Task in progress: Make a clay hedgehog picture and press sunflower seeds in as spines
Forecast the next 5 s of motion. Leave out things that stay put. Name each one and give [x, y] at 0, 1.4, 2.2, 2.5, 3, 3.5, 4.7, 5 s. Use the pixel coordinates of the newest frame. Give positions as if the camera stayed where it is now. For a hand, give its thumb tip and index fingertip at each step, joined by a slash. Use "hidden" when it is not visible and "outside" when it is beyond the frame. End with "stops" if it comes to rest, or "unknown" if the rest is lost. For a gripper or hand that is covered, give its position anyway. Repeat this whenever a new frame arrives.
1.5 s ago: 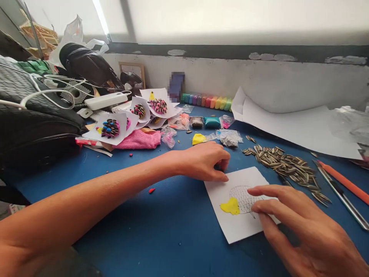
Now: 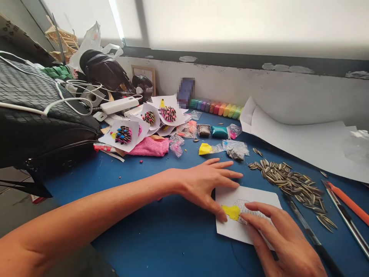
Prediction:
left hand: [227, 221]/[243, 191] [225, 228]/[246, 191] [223, 229]/[244, 190] [224, 230]/[245, 189] [223, 227]/[243, 188] unknown
right hand: [249, 231]/[241, 216] [237, 223]/[229, 206] [230, 220]/[221, 207] [238, 221]/[229, 206] [231, 226]/[219, 208] [226, 226]/[217, 205] [235, 225]/[227, 206] [231, 222]/[224, 208]

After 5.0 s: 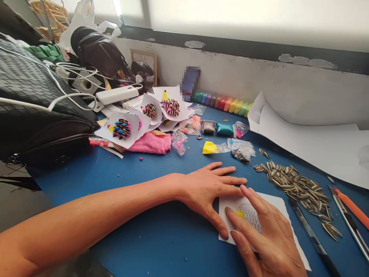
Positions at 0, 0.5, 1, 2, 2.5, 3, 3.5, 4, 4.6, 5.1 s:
right hand: [237, 231]/[229, 214] [239, 232]/[230, 213] [244, 230]/[234, 212] [248, 247]/[235, 225] [238, 245]/[229, 218] [238, 246]/[228, 215] [242, 246]/[230, 219] [250, 255]/[240, 225] [247, 252]/[236, 225] [247, 255]/[235, 223]

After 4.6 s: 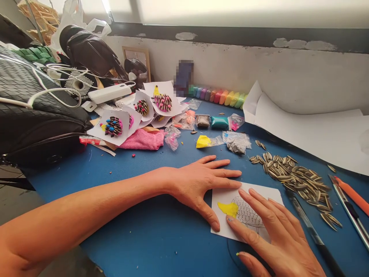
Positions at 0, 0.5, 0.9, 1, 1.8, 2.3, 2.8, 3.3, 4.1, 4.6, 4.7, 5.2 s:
right hand: [239, 244]/[229, 217] [239, 247]/[228, 215] [242, 246]/[231, 218] [247, 247]/[236, 221] [247, 245]/[235, 221] [247, 245]/[236, 221] [237, 241]/[232, 210] [240, 241]/[235, 209] [236, 242]/[227, 210] [238, 240]/[229, 211] [244, 238]/[235, 210] [237, 239]/[230, 208]

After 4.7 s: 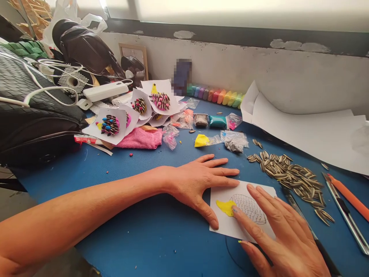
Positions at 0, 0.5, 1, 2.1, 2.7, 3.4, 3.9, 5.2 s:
right hand: [242, 235]/[233, 207] [235, 236]/[228, 205] [233, 234]/[225, 204] [237, 240]/[227, 211] [239, 233]/[233, 208] [239, 235]/[235, 204] [245, 231]/[239, 203] [250, 229]/[236, 203]

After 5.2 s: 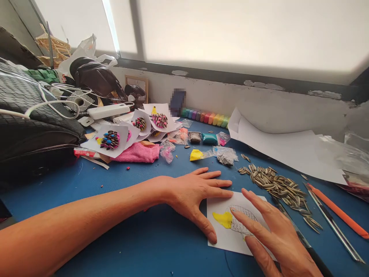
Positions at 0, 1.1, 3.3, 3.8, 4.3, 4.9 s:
small clear bag of black clay: [225, 157] [225, 157] [225, 157] [230, 158] [261, 165] [289, 184]
small clear bag of yellow clay: [198, 155] [198, 155] [194, 154] [188, 146] stops
left hand: [216, 245]/[239, 195] [208, 169]/[212, 167] [194, 155]/[201, 151] [231, 166]/[229, 161] [263, 143]/[255, 157] [315, 174]/[273, 174]
right hand: [247, 238]/[231, 211] [285, 235]/[274, 227] unknown

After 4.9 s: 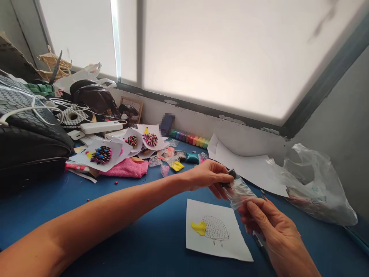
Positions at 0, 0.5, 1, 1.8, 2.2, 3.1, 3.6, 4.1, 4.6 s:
small clear bag of black clay: [238, 189] [224, 166] [219, 160] [218, 170] [219, 168] [218, 169] [221, 169] [221, 170] [211, 173]
left hand: [246, 181]/[230, 184] [231, 160]/[218, 164] [222, 155]/[214, 162] [225, 162]/[215, 168] [220, 175]/[219, 169] [222, 174]/[216, 169] [226, 173]/[216, 170] [224, 177]/[220, 170] [213, 180]/[216, 162]
right hand: [245, 200]/[238, 204] [223, 168]/[220, 172] [227, 168]/[226, 166] [221, 170]/[220, 166] [221, 173]/[219, 170] [217, 175]/[215, 172] [220, 175]/[219, 172] [219, 176]/[218, 170] [214, 174]/[212, 166]

